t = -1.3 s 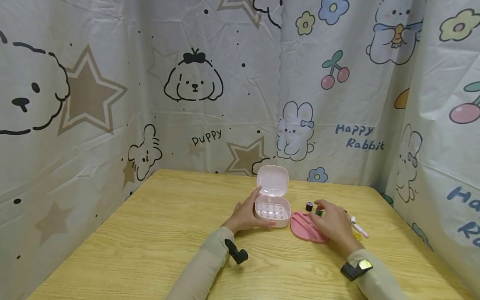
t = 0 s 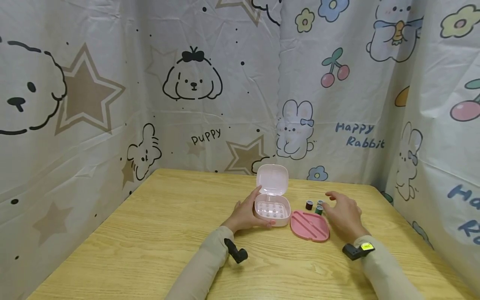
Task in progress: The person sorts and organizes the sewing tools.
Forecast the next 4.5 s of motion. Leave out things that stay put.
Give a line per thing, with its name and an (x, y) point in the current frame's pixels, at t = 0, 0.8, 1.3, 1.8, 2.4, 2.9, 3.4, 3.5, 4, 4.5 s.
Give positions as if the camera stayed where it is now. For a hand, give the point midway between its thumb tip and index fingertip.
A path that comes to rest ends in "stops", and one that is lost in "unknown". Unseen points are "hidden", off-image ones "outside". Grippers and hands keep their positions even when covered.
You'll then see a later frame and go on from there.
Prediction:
light blue thread spool: (332, 210) (332, 210) (333, 212) (333, 211) (333, 211) (333, 209) (335, 208) (335, 207) (333, 203) (327, 200)
right hand: (321, 197) (325, 203) (326, 207) (327, 208) (327, 208) (327, 207) (328, 206) (328, 205) (325, 200) (319, 197)

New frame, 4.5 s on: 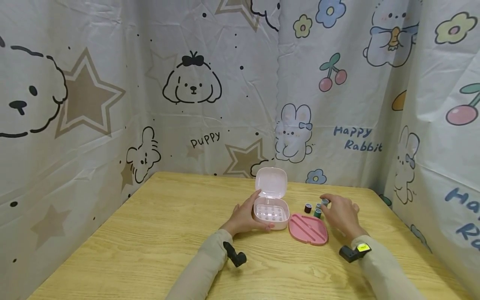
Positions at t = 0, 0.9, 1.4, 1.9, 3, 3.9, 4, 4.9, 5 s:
light blue thread spool: (325, 203) (309, 197) (302, 197) (296, 195) (283, 198) (281, 203) stops
right hand: (318, 200) (303, 193) (296, 194) (291, 192) (278, 195) (276, 202) stops

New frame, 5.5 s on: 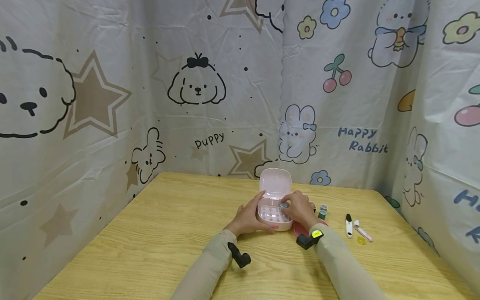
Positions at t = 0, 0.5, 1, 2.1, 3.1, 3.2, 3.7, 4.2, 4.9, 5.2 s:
right hand: (279, 206) (279, 205) (279, 202) (284, 198) (311, 190) (313, 190) (321, 194) (320, 199) (315, 206) (316, 207)

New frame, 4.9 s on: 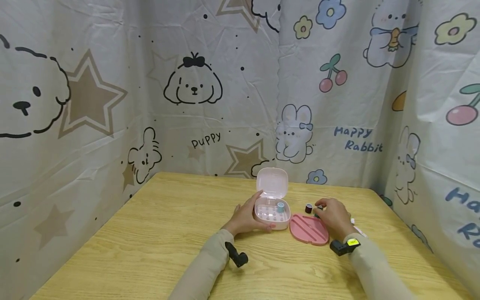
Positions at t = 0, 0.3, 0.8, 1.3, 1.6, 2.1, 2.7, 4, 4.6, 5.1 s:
green thread spool: (318, 213) (318, 213) (319, 212) (319, 212) (320, 212) (320, 211) (320, 210) (305, 203) (295, 199) (283, 197)
right hand: (312, 206) (312, 206) (313, 209) (313, 209) (313, 209) (314, 209) (313, 206) (301, 199) (291, 195) (279, 194)

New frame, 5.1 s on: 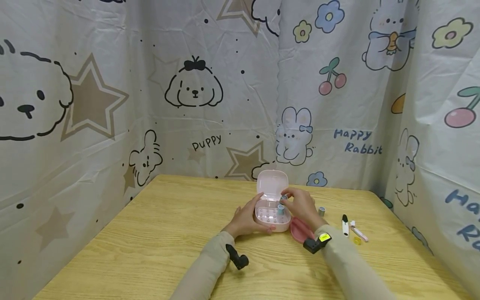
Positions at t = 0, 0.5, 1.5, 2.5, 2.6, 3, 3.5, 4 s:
green thread spool: (283, 199) (278, 200) (272, 205) stops
right hand: (280, 196) (274, 197) (269, 202) stops

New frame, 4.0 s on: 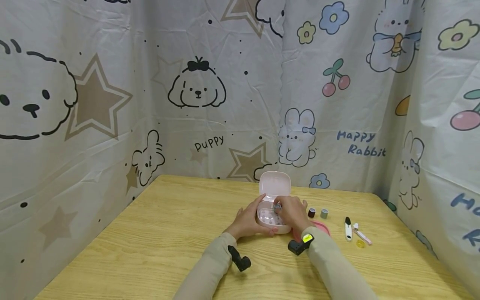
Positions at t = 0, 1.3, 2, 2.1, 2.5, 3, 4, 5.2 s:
right hand: (273, 205) (273, 207) (273, 207) (273, 207) (274, 205) (274, 201) (295, 193) (320, 203)

